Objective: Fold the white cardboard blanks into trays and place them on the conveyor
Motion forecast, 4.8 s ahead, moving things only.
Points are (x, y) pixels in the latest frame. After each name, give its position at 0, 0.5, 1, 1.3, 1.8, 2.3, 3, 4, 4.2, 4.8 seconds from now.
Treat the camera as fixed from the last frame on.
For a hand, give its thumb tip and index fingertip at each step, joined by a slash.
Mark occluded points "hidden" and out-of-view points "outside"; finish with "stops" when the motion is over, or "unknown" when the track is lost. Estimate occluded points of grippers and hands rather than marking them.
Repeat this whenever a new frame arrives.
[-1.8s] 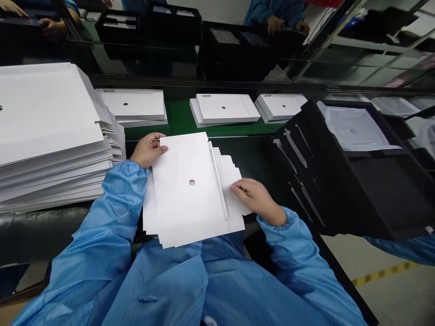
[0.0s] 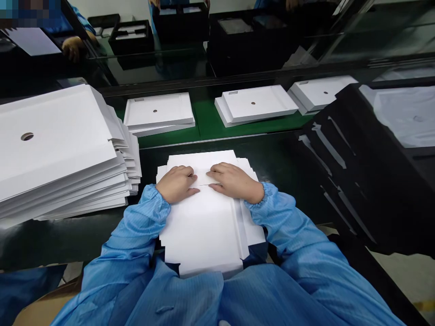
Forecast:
white cardboard tray blank with round hole: (203, 220) (204, 219) (203, 215) (203, 214) (204, 212) (206, 210) stops
left hand: (198, 190)/(195, 182) (193, 178)/(195, 178) (194, 172)/(194, 163) (194, 172)/(194, 167) (194, 170)/(196, 168) (193, 170)/(194, 166) (190, 170)/(189, 168) (193, 172)/(187, 165) (193, 171)/(188, 167) (194, 172)/(187, 170)
right hand: (210, 185)/(207, 176) (208, 177)/(209, 179) (207, 174)/(207, 165) (206, 173)/(208, 169) (209, 172)/(208, 162) (218, 172)/(216, 166) (221, 169)/(219, 168) (224, 171)/(224, 169) stops

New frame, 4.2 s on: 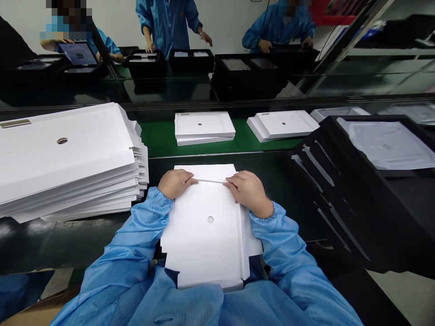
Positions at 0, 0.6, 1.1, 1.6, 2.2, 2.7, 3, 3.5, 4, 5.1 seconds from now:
white cardboard tray blank with round hole: (210, 220) (210, 219) (210, 220) (218, 202) (208, 220) (207, 222) (212, 224) (209, 216) (212, 227) (213, 228)
left hand: (198, 180)/(193, 177) (198, 181)/(192, 179) (198, 179)/(191, 178) (195, 191)/(191, 170) (192, 199)/(195, 186) (190, 198)/(194, 182) (183, 204)/(188, 194) (181, 192)/(184, 186) (189, 210)/(188, 210) (203, 205)/(204, 206)
right hand: (226, 182)/(226, 181) (226, 182)/(225, 181) (227, 181)/(225, 182) (255, 178)/(251, 178) (232, 190)/(230, 177) (232, 188)/(233, 181) unknown

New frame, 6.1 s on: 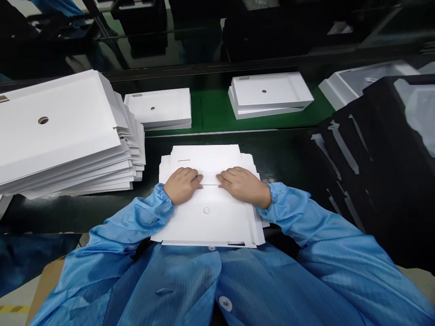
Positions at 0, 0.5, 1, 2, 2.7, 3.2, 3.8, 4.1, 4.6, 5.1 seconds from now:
white cardboard tray blank with round hole: (207, 211) (206, 211) (206, 212) (207, 213) (205, 215) (204, 216) (207, 217) (215, 219) (213, 221) (214, 223)
left hand: (203, 185)/(200, 176) (200, 186)/(199, 181) (199, 186)/(202, 181) (206, 186)/(205, 185) (201, 186)/(203, 184) (201, 188)/(203, 185) (201, 189)/(201, 186) (191, 194)/(189, 186) (186, 199)/(187, 191) (187, 200)/(188, 194)
right hand: (220, 184)/(218, 176) (223, 185)/(220, 179) (222, 185)/(221, 181) (213, 185)/(215, 186) (230, 188)/(233, 184) (234, 187)/(239, 187) (241, 184)/(246, 188) (249, 187)/(254, 190) (197, 197)/(194, 190) (194, 197)/(199, 198)

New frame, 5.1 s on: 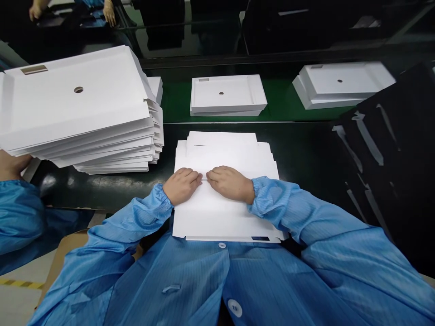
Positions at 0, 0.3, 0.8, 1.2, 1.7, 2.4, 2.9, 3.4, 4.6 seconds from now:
white cardboard tray blank with round hole: (226, 206) (227, 205) (229, 206) (232, 202) (231, 203) (227, 203) (216, 198) (224, 193) (219, 186)
left hand: (200, 182)/(201, 178) (199, 181)/(198, 181) (201, 176)/(199, 176) (200, 176)/(200, 174) (196, 173)/(197, 173) (208, 173)/(207, 174) (197, 167)/(198, 167) (198, 162)/(195, 152) (209, 143)/(210, 126)
right hand: (208, 180)/(211, 182) (208, 180)/(210, 182) (211, 178)/(215, 179) (208, 177)/(213, 179) (217, 177)/(221, 178) (223, 177)/(229, 178) (251, 175)/(254, 178) (262, 170)/(261, 175) (240, 150)/(240, 146)

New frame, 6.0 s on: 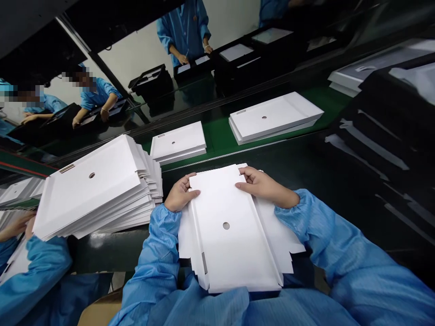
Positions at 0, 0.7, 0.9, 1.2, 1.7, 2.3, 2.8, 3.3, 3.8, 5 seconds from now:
white cardboard tray blank with round hole: (226, 226) (233, 242) (234, 244) (234, 243) (232, 243) (229, 242) (228, 242) (232, 249) (229, 246) (232, 253)
left hand: (200, 193)/(196, 174) (210, 213)/(211, 201) (215, 220)/(211, 203) (216, 212)/(217, 198) (214, 205)/(218, 200) (215, 202)/(214, 188) (211, 197)/(212, 193) (199, 209)/(209, 199) (197, 206)/(203, 198) (201, 207)/(205, 194)
right hand: (236, 184)/(232, 176) (238, 211)/(246, 203) (238, 212)/(245, 204) (231, 206)/(229, 201) (232, 200)/(229, 202) (225, 199)/(222, 189) (224, 196)/(224, 194) (235, 202)/(232, 202) (243, 193)/(243, 195) (234, 205)/(234, 197)

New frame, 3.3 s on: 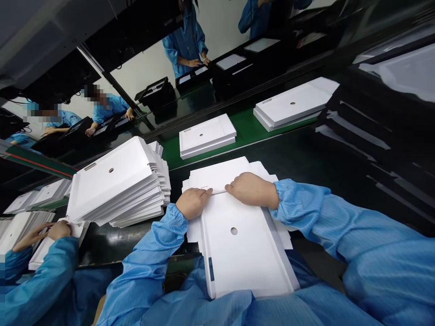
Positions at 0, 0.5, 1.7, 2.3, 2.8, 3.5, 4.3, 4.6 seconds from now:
white cardboard tray blank with round hole: (235, 233) (232, 230) (234, 235) (236, 239) (239, 241) (240, 238) (240, 240) (238, 236)
right hand: (235, 190)/(234, 191) (242, 182)/(243, 184) (234, 192)/(234, 187) (234, 190)/(245, 191) (240, 190)/(248, 188) (240, 191)/(250, 190) (240, 190)/(248, 189) (243, 188)/(244, 188)

